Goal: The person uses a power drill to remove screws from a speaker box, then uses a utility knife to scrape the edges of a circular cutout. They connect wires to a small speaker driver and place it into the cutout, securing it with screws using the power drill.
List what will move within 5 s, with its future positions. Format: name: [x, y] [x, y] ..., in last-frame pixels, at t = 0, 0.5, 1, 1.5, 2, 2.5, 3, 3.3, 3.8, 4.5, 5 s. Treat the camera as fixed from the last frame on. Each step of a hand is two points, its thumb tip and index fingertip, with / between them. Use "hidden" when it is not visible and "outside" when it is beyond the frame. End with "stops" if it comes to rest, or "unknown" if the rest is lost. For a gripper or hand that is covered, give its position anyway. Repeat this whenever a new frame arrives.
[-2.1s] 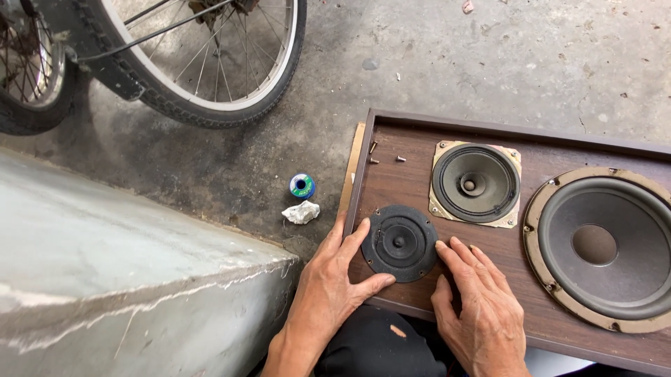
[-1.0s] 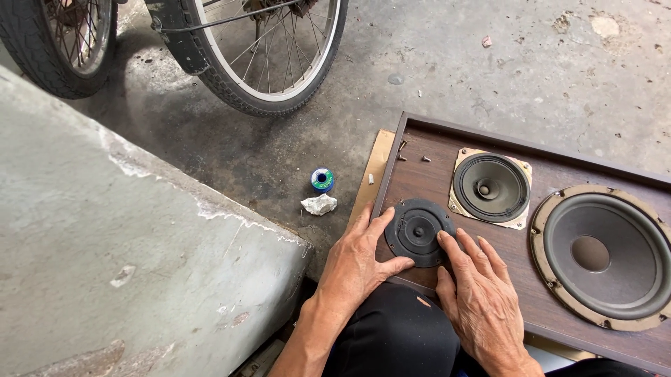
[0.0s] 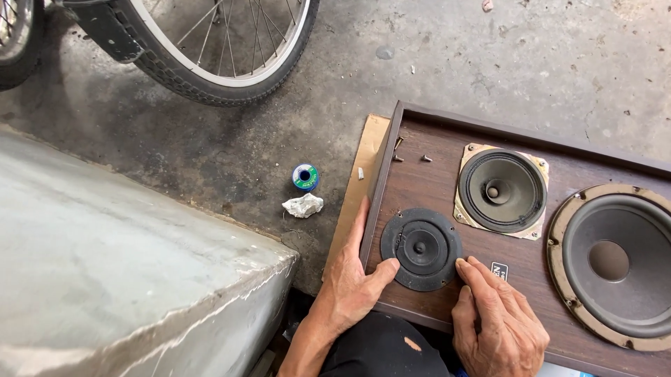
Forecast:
left hand: [395, 261]/[364, 197] [394, 246]/[367, 190] [399, 242]/[366, 191] [405, 230]/[366, 188] [398, 257]/[363, 195] [394, 261]/[363, 200] [393, 260]/[363, 200] [387, 267]/[364, 202] [387, 270]/[364, 203] [388, 270]/[364, 203] [384, 279]/[367, 206]

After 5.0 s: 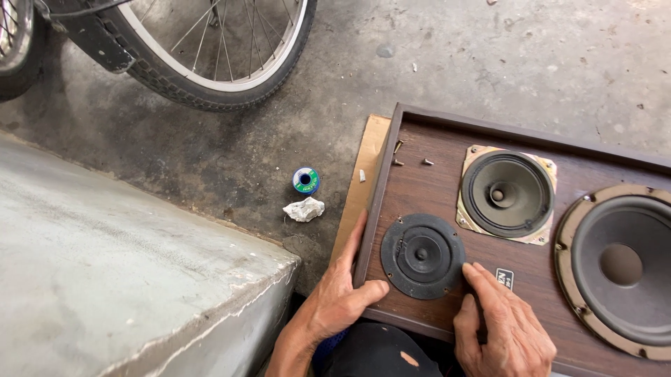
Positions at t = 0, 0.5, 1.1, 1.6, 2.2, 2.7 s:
left hand: [383, 286]/[365, 210] [391, 289]/[367, 227] [385, 272]/[362, 222] [386, 271]/[365, 218] [396, 171]/[406, 148] [413, 165]/[420, 170]
right hand: [481, 286]/[472, 266] [479, 295]/[484, 274] [482, 296]/[479, 277] [483, 296]/[482, 274] [484, 297]/[503, 270] [508, 309]/[509, 278]

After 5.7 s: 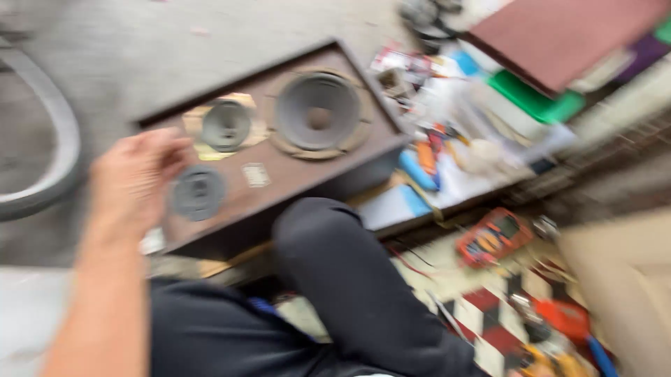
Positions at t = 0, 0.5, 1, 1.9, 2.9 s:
yellow and black cordless power drill: hidden hidden [199, 67] [173, 95] [135, 102]
left hand: [172, 130]/[168, 136] [68, 138]/[80, 152] [89, 156]/[102, 170] [113, 170]/[127, 176] [123, 173]/[136, 178]

